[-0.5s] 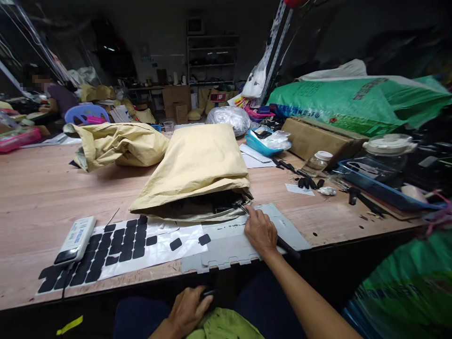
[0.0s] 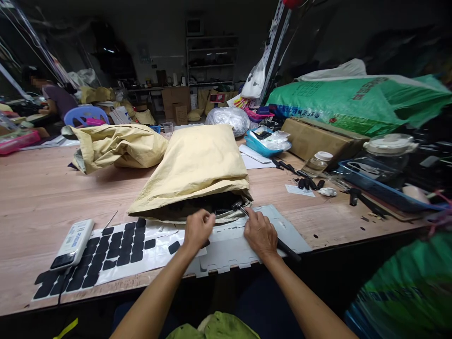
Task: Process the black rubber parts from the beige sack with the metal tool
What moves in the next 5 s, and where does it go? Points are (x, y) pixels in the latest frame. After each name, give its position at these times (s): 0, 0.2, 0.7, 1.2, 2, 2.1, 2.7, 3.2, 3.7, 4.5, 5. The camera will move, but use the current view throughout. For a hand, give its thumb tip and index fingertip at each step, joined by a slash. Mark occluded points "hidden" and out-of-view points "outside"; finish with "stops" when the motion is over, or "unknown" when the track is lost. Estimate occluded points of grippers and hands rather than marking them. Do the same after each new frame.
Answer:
small hammer with black handle: (246, 212) (245, 211) (244, 211) (245, 211) (240, 232) (237, 232) (237, 226) (242, 210) stops
black rubber part: hidden hidden (208, 218) (223, 235) (223, 234) (223, 234) (224, 234) (224, 238) hidden hidden hidden
right hand: (250, 221)/(247, 209) (251, 221)/(247, 209) (251, 221)/(247, 209) (251, 221)/(247, 209) (248, 247)/(239, 228) (246, 246)/(237, 228) (244, 235)/(237, 222) (246, 218)/(243, 208) stops

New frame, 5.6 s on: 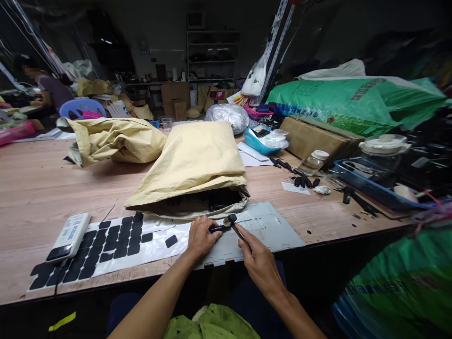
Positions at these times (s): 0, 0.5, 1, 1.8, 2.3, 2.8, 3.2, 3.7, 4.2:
small hammer with black handle: (234, 227) (231, 226) (237, 205) (239, 206) (239, 207) (239, 207) (238, 206) (242, 207) (236, 225)
left hand: (219, 232)/(218, 228) (219, 232)/(219, 228) (220, 233)/(218, 229) (192, 287)/(193, 283) (212, 218)/(215, 220) (203, 205)/(200, 206) (216, 233)/(216, 231) (221, 232)/(220, 227) (221, 231)/(221, 226)
right hand: (242, 239)/(235, 223) (239, 241)/(230, 224) (244, 215)/(238, 204) (243, 216)/(240, 204) (243, 216)/(240, 203) (243, 216)/(240, 203) (243, 216)/(240, 203) (246, 215)/(241, 204) (244, 239)/(235, 223)

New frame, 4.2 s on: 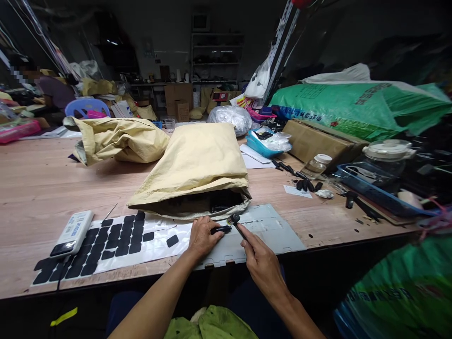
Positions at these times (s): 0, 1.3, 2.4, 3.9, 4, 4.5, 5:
small hammer with black handle: (237, 226) (240, 205) (239, 205) (239, 230) (237, 229) (235, 228) (242, 208)
black rubber part: (221, 230) (237, 276) hidden hidden hidden hidden hidden
left hand: (222, 231)/(222, 227) (230, 279)/(231, 270) (212, 204)/(208, 207) (222, 231)/(225, 226) stops
right hand: (245, 241)/(237, 224) (243, 215)/(241, 204) (242, 216)/(241, 203) (245, 242)/(239, 226) (245, 242)/(237, 227) (241, 242)/(234, 225) (247, 215)/(242, 205)

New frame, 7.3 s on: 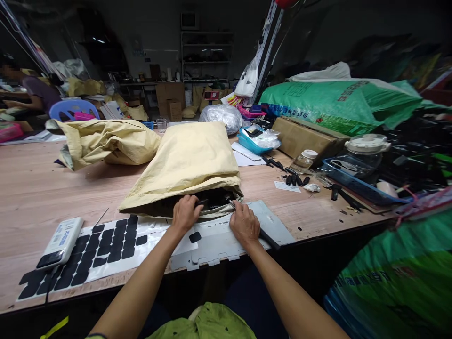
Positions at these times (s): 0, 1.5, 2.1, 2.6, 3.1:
small hammer with black handle: (233, 204) (229, 231) (231, 207) stops
black rubber part: (201, 202) (217, 229) (218, 229) (223, 302) hidden
left hand: (205, 209)/(203, 207) (218, 231)/(219, 229) (217, 232)/(218, 228) (220, 310)/(223, 296) (193, 296)/(202, 283)
right hand: (236, 213)/(234, 202) (235, 245)/(227, 227) (237, 214)/(231, 203) stops

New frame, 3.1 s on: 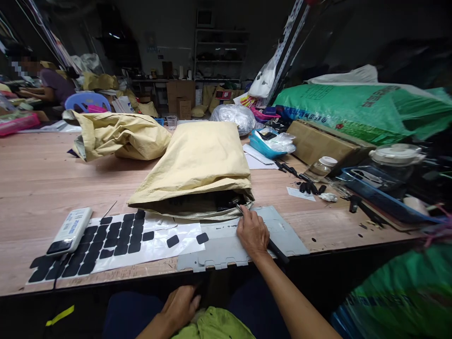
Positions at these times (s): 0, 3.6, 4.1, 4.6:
small hammer with black handle: (240, 209) (263, 236) stops
clear glass jar: (322, 169) (224, 305) (220, 298) (217, 290)
white jar lid: (328, 160) hidden hidden (276, 249)
left hand: (196, 298)/(205, 286) outside/(243, 309) unknown
right hand: (243, 219)/(242, 206) (224, 337)/(230, 331) unknown

